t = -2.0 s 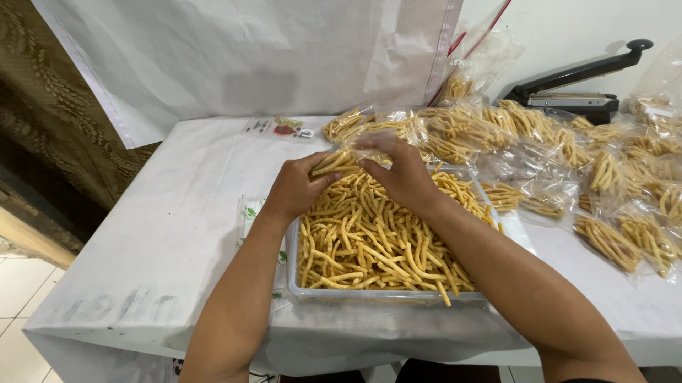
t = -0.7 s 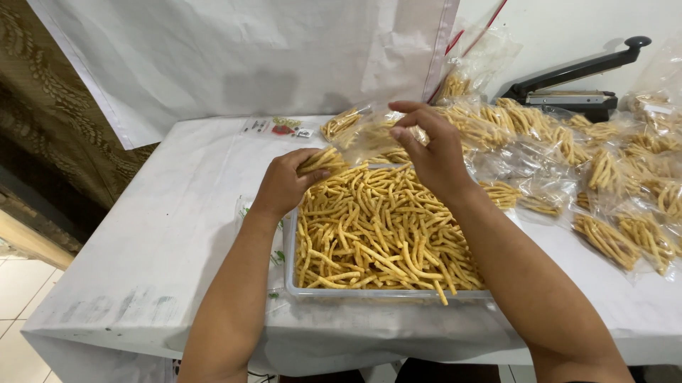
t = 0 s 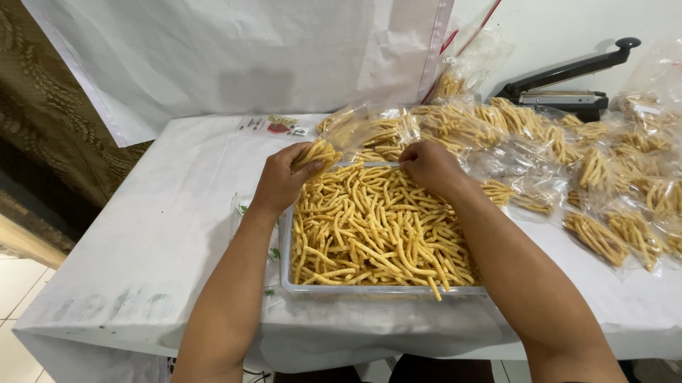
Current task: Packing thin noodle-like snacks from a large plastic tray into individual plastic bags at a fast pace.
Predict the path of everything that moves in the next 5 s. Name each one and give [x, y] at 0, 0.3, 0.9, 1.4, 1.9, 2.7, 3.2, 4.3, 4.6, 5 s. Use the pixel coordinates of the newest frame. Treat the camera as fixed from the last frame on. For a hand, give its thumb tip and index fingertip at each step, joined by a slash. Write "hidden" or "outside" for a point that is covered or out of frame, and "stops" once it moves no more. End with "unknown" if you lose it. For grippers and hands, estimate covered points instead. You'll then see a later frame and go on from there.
yellow snack stick: hidden hidden [392, 133] [392, 124] [409, 116] [357, 147] [350, 154] hidden hidden hidden
left hand: [326, 162]/[320, 148] [326, 163]/[321, 148] [326, 162]/[321, 148] [334, 168]/[328, 148] [334, 169]/[329, 148] [333, 169]/[330, 147] [329, 164]/[329, 147] [333, 161]/[330, 152] [336, 172]/[328, 151] [333, 175]/[328, 152]
right hand: [401, 169]/[398, 166] [398, 171]/[395, 169] [404, 136]/[406, 125] [415, 110]/[426, 108] [436, 98]/[446, 102] [373, 140]/[378, 133] [364, 146]/[370, 142] [348, 160]/[346, 153] [352, 158]/[344, 152] [354, 160]/[362, 158]

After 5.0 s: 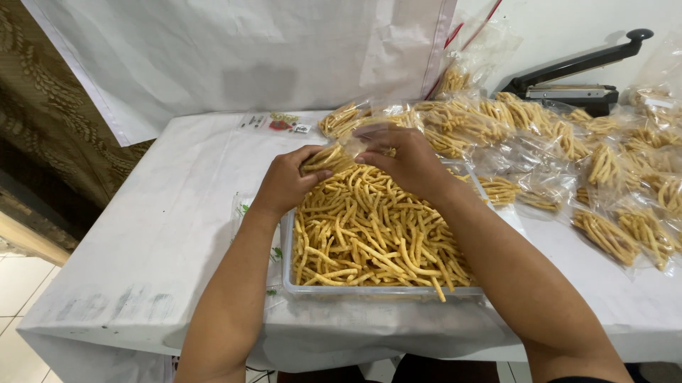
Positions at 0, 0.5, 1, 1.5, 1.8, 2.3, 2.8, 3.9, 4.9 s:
clear bag of snack sticks: [332, 156] [324, 143] [327, 146] [326, 146] [330, 149] [334, 155] [335, 155] [329, 155] [327, 162]
yellow snack stick: hidden hidden hidden [394, 118] [401, 105] [360, 148] [352, 151] hidden hidden
left hand: [333, 174]/[329, 150] [324, 161]/[318, 146] [324, 163]/[319, 148] [323, 164]/[319, 147] [328, 167]/[323, 149] [332, 170]/[328, 149] [332, 168]/[329, 149] [330, 163]/[329, 150] [337, 174]/[333, 155]
right hand: [355, 159]/[364, 156] [381, 156]/[375, 153] [369, 174]/[362, 172] [416, 111]/[409, 104] [433, 98]/[422, 92] [374, 140]/[377, 132] [368, 136]/[373, 136] [351, 161]/[345, 143] [347, 180]/[351, 179]

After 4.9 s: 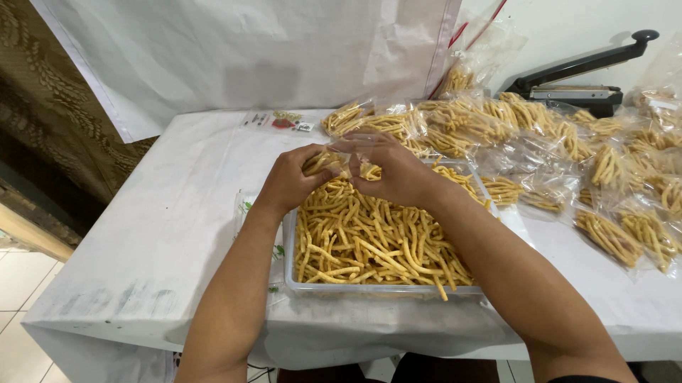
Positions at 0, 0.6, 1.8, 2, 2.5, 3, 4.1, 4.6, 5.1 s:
clear bag of snack sticks: [330, 161] [327, 158] [332, 153] [325, 142] [326, 141] [326, 141] [325, 139] [332, 141] [335, 149]
long curved yellow snack stick: hidden hidden hidden hidden hidden hidden [352, 159] [383, 85] [369, 120]
left hand: [341, 172]/[336, 154] [335, 167]/[332, 152] [329, 177]/[326, 154] [324, 164]/[318, 144] [325, 161]/[319, 141] [326, 161]/[319, 143] [325, 158]/[317, 140] [328, 159]/[321, 138] [334, 166]/[328, 144]
right hand: [350, 178]/[354, 178] [345, 181]/[353, 179] [368, 138]/[374, 139] [387, 135]/[379, 128] [375, 175]/[360, 164] [378, 170]/[360, 158] [368, 155]/[360, 151] [419, 81]/[416, 72] [397, 102]/[398, 101]

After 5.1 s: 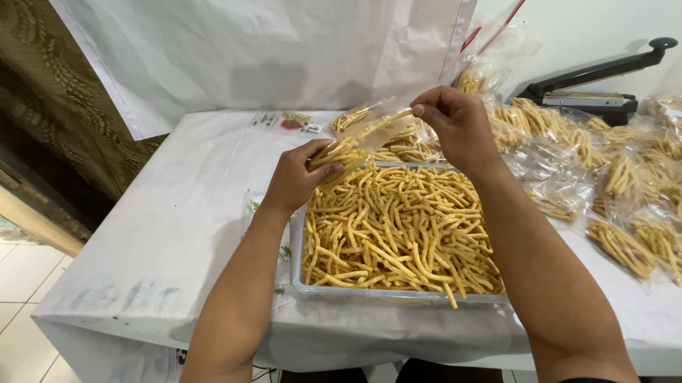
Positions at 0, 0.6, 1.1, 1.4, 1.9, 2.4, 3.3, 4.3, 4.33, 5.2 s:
clear bag of snack sticks: [346, 151] [350, 158] [351, 158] [350, 158] [346, 164] [345, 164] [337, 165] [342, 162] [342, 162] [600, 147]
long curved yellow snack stick: [383, 122] [352, 143] [348, 147] hidden hidden hidden hidden hidden hidden hidden
left hand: [345, 168]/[340, 146] [345, 169]/[341, 149] [352, 176]/[349, 153] [352, 180]/[349, 157] [354, 185]/[353, 161] [354, 187]/[358, 162] [354, 182]/[354, 167] [362, 177]/[356, 150] [362, 178]/[354, 146] [316, 148]/[317, 130]
right hand: [411, 105]/[412, 105] [376, 137]/[380, 127] [366, 136]/[376, 132] [386, 128]/[371, 132] [365, 150]/[362, 143] [360, 157]/[354, 145] [351, 161]/[337, 150] [354, 163]/[363, 153] [355, 158]/[365, 150] [674, 132]/[666, 144]

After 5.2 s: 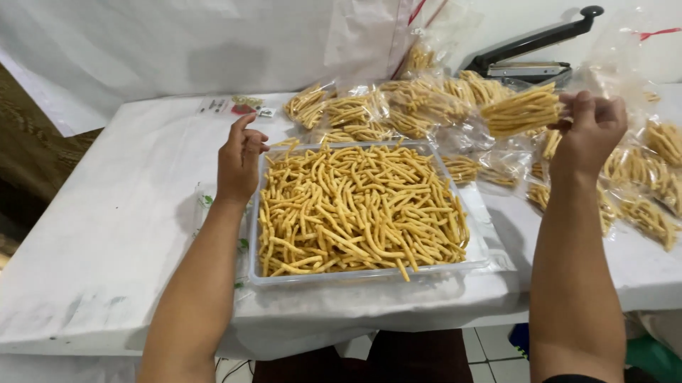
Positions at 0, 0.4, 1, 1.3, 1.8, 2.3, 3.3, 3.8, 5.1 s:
clear bag of snack sticks: [527, 111] [547, 130] [559, 138] stops
clear plastic bag: hidden hidden hidden hidden hidden [488, 223] [473, 195] [436, 119] [380, 161]
left hand: [256, 135]/[256, 117] [251, 138]/[252, 123] [246, 140]/[248, 125] [246, 139]/[249, 124] [244, 139]/[248, 127] [250, 141]/[257, 135] [250, 141]/[257, 133] [321, 127]/[315, 97] [382, 131]/[370, 144]
right hand: [588, 92]/[582, 103] [599, 131]/[598, 134] [552, 136]/[550, 138] [556, 129]/[545, 129] [471, 193]/[489, 206] [480, 201]/[485, 207] [478, 175]/[479, 176] [441, 90]/[451, 85] [392, 133]/[396, 152]

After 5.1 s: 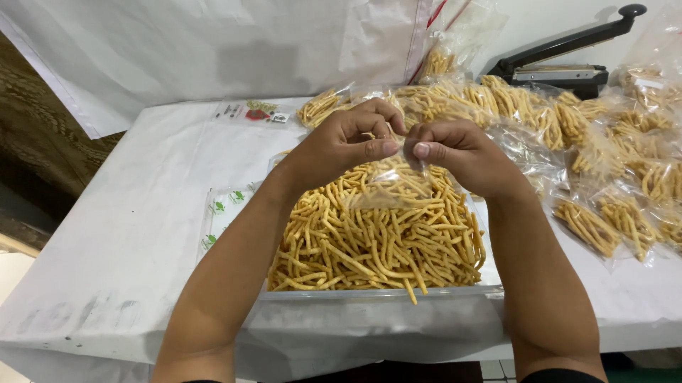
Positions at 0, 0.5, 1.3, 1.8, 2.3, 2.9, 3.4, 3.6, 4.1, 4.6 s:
clear plastic bag: [394, 176] [259, 65] [311, 156] [311, 155] [316, 150] [313, 151] [309, 154] [309, 153] stops
yellow snack stick: [410, 292] [410, 292] [415, 280] [414, 221] [369, 170] [318, 137] [317, 149] hidden hidden hidden
left hand: [397, 145]/[384, 157] [277, 82]/[252, 82] [319, 175]/[312, 172] [317, 171]/[311, 173] [319, 173]/[315, 172] [318, 175]/[314, 173] [317, 163]/[318, 159] [317, 164]/[318, 160] [318, 168]/[320, 164] [319, 169]/[322, 165]
right hand: [409, 145]/[413, 165] [446, 155]/[440, 143] [415, 295]/[418, 276] [414, 223]/[414, 216] [373, 170]/[368, 161] [330, 124]/[332, 129] [320, 138]/[322, 144] [327, 138]/[325, 142] [340, 159]/[325, 160] [355, 191]/[378, 187]

